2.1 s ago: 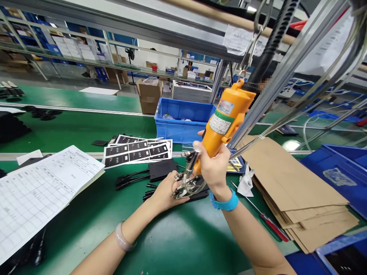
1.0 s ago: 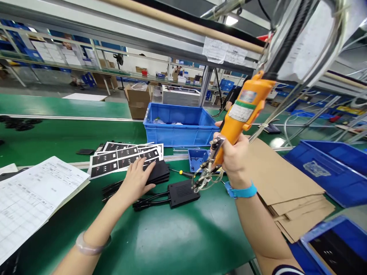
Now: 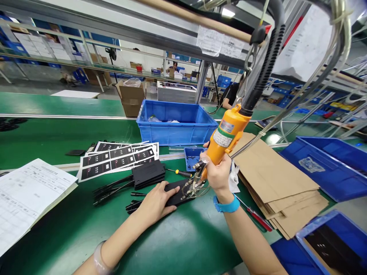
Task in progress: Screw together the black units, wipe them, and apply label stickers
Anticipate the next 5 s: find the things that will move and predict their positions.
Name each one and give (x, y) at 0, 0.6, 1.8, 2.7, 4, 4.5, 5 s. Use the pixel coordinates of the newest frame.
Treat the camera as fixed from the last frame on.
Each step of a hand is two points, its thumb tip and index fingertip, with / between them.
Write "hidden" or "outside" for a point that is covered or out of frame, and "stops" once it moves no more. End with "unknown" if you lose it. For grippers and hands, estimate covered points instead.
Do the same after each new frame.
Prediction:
orange electric screwdriver: (224, 137) (241, 105) (214, 134) (190, 125) (205, 133) (205, 142) (248, 117)
black unit with cables: (179, 191) (181, 193) (180, 192) (185, 191) (187, 193) (180, 186) (174, 179)
right hand: (202, 153)/(205, 148) (243, 117)/(215, 113) (214, 142)/(200, 140) (172, 138)/(176, 136) (184, 151)/(186, 144) (181, 160)/(184, 154) (215, 135)/(215, 126)

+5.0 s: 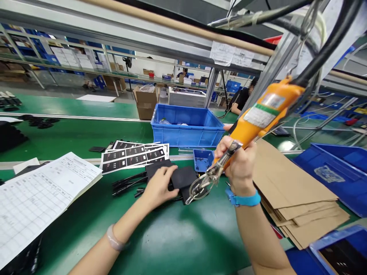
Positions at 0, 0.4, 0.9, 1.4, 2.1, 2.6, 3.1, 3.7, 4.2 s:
orange electric screwdriver: (257, 121) (238, 126) (234, 136) (233, 141) (248, 118) (226, 133) (226, 136) (211, 125) (203, 134)
black unit with cables: (183, 177) (166, 165) (161, 166) stops
black unit with cables: (186, 195) (186, 195) (195, 189) stops
left hand: (175, 189)/(177, 168) (164, 178)/(164, 162) (186, 203)/(190, 190) (186, 203)/(190, 189) (183, 205)/(190, 191) (182, 205)/(189, 191) (183, 206)/(190, 191) (189, 204)/(195, 190) (189, 204)/(195, 190)
right hand: (226, 136)/(226, 128) (218, 142)/(219, 136) (217, 148)/(218, 144) (215, 152)/(217, 149) (248, 130)/(226, 125) (225, 141)/(211, 141) (225, 145)/(212, 144) (209, 134)/(197, 130) (200, 141)/(193, 143)

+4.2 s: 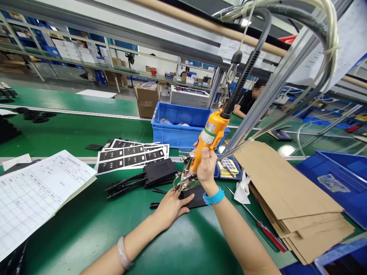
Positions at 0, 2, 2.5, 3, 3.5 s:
orange electric screwdriver: (209, 137) (220, 154) (226, 128) (187, 110) (187, 110)
black unit with cables: (196, 197) hidden (160, 168) hidden hidden
stack of black units with cables: (161, 174) (161, 174) (161, 174) (157, 200) (164, 218)
right hand: (206, 146)/(196, 147) (225, 168)/(209, 162) (241, 135)/(216, 132) (210, 153)/(214, 134) (170, 252)/(173, 190)

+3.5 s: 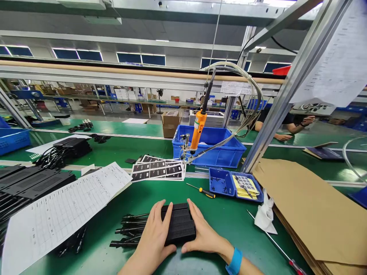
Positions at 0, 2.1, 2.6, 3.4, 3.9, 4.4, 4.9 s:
stack of black units with cables: (178, 223) (201, 223) (201, 225) (207, 228) (204, 228) (204, 229) (197, 227)
black unit with cables: hidden hidden hidden (229, 231) (230, 232) (226, 235) (218, 234)
left hand: (168, 242)/(174, 205) (188, 213)/(211, 233) (193, 217)/(185, 208) (194, 228)/(179, 207) (185, 227)/(172, 205) (195, 242)/(184, 213) (189, 232)/(180, 207)
right hand: (181, 258)/(188, 200) (229, 232)/(217, 220) unknown

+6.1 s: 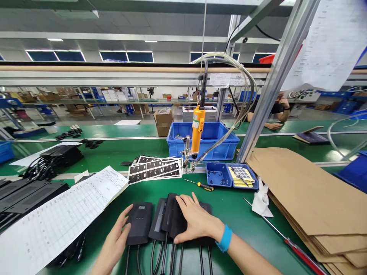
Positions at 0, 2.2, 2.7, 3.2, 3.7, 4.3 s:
stack of black units with cables: (167, 219) (193, 214) (183, 217) stops
white wiping cloth: (261, 201) (261, 201) (249, 210) (179, 223) (223, 204) (136, 236)
right hand: (176, 247)/(175, 197) (241, 206)/(240, 195) (251, 212)/(244, 197) (188, 251)/(179, 227) (223, 219)/(229, 199) (142, 256)/(135, 238)

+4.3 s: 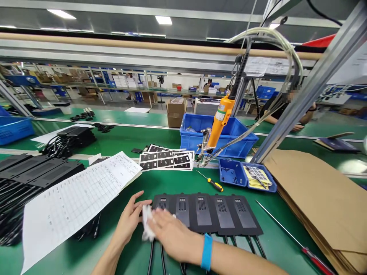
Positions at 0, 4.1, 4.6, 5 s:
white wiping cloth: (148, 223) hidden hidden (277, 224)

